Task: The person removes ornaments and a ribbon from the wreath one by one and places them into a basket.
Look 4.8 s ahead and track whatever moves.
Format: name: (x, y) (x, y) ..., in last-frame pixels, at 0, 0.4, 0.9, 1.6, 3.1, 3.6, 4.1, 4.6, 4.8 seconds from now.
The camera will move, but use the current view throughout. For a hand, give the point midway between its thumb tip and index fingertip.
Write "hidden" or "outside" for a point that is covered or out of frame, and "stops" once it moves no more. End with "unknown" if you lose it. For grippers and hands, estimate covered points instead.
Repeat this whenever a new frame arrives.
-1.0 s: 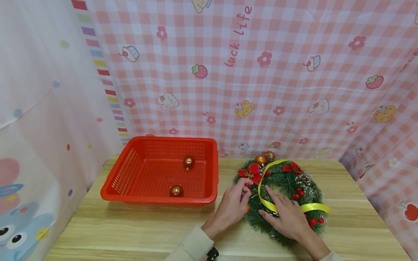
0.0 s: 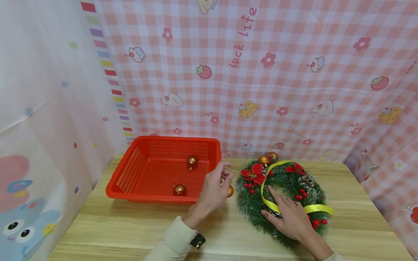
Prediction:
matte gold ball ornament: (229, 191) (214, 185) (204, 183) (199, 183) hidden hidden hidden hidden hidden
left hand: (231, 169) (217, 163) (206, 163) (201, 164) (221, 170) stops
right hand: (261, 195) (261, 195) (261, 195) (261, 195) (260, 195) (261, 200) (264, 204) (253, 190) (247, 186)

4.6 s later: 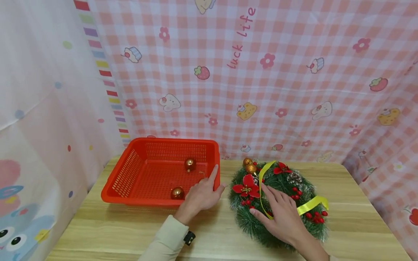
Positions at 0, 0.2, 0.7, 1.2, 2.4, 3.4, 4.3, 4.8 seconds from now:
glittery gold ball ornament: (251, 168) (251, 168) (251, 168) (251, 168) (251, 168) (251, 168) (252, 188) (254, 188)
left hand: (220, 172) (220, 172) (220, 172) (220, 172) (220, 172) (220, 172) (250, 182) (253, 184)
right hand: (252, 193) (246, 189) (244, 197) (248, 206) (293, 191) (290, 186) stops

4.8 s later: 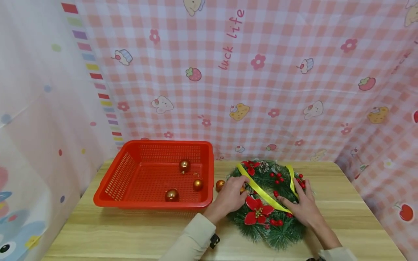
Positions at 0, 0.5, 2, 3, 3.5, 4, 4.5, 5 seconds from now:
glittery gold ball ornament: (241, 188) (241, 189) hidden hidden (256, 190) hidden hidden hidden
left hand: (247, 185) (248, 183) (262, 183) (261, 183) (259, 185) (256, 186) (257, 183) (254, 185)

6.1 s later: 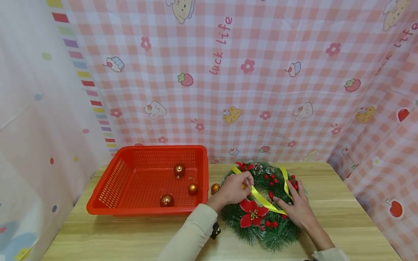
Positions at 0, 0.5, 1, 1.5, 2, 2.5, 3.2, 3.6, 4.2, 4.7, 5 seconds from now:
glittery gold ball ornament: (244, 185) (238, 181) (222, 178) (202, 178) (183, 178) (167, 180) (161, 181) (162, 182) (188, 197) stops
left hand: (248, 185) (244, 179) (230, 175) (212, 174) (194, 173) (178, 175) (173, 174) (173, 174) (193, 176) (207, 179) (207, 180)

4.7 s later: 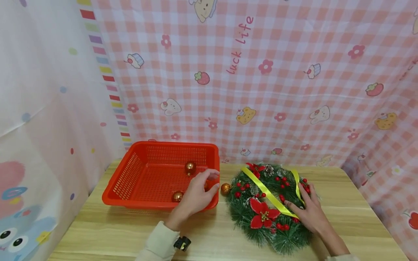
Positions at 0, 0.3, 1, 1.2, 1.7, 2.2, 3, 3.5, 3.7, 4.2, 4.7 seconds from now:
shiny gold ball ornament: (226, 189) (226, 189) (226, 189) (226, 189) (226, 189) (226, 189) (226, 189) (232, 196) (234, 198) (237, 202) (235, 202)
left hand: (219, 177) (219, 179) (220, 178) (220, 178) (220, 178) (219, 178) (228, 183) (242, 197) (240, 193) stops
right hand: (288, 188) (287, 188) (283, 187) (265, 193) (249, 207) (252, 209) (259, 211) stops

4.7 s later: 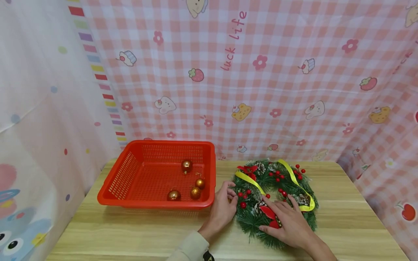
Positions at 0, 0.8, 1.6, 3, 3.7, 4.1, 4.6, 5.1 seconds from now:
shiny gold ball ornament: (230, 199) hidden hidden hidden (200, 180) (183, 177) stops
left hand: (235, 188) (233, 188) (235, 186) (243, 183) (208, 168) (192, 165) stops

